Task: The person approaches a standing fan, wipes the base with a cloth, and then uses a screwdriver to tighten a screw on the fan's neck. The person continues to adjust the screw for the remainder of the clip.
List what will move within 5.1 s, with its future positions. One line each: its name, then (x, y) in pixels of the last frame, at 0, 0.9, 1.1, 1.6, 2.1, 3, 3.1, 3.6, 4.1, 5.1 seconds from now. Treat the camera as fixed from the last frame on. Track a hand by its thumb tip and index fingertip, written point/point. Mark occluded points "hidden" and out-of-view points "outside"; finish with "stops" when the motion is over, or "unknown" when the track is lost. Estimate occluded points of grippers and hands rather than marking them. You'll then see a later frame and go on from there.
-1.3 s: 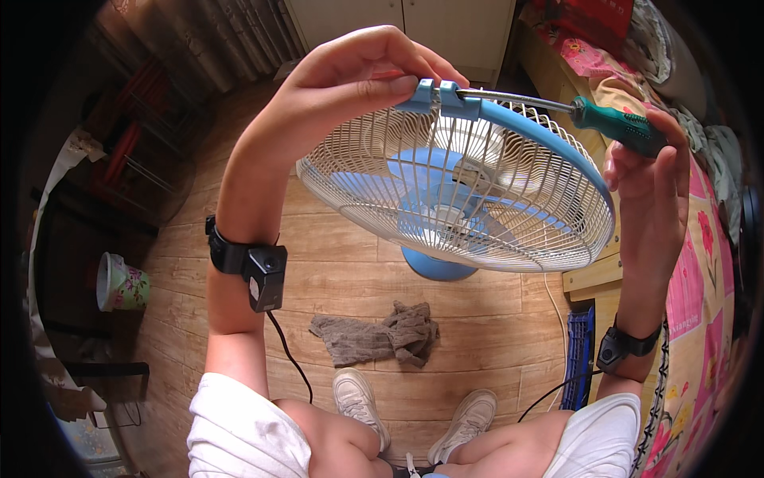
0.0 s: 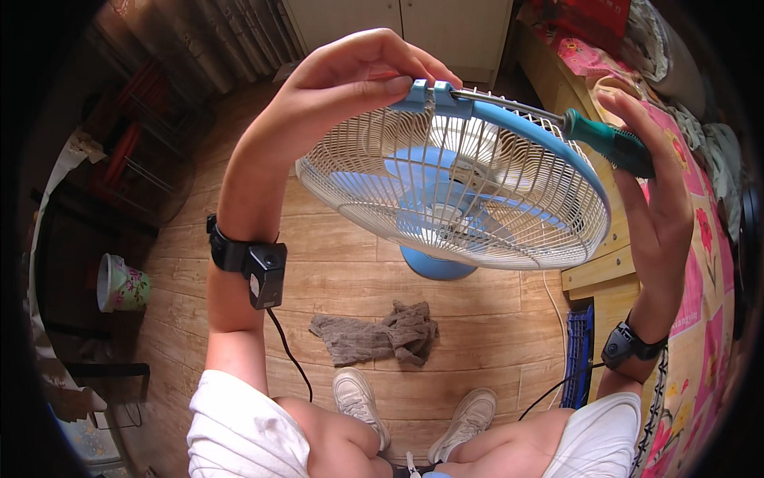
green-handled screwdriver: (578, 127) (582, 121) (582, 121) (577, 126) (578, 140) (583, 110) (583, 113) (584, 118) (582, 115) (585, 126)
right hand: (620, 161)/(620, 105) (638, 165)/(638, 119) (625, 160)/(641, 117) (611, 154)/(638, 124) (650, 177)/(619, 141) (652, 161)/(644, 109) (676, 162)/(651, 108) (671, 166)/(657, 115) (662, 163)/(639, 106) (677, 158)/(644, 116)

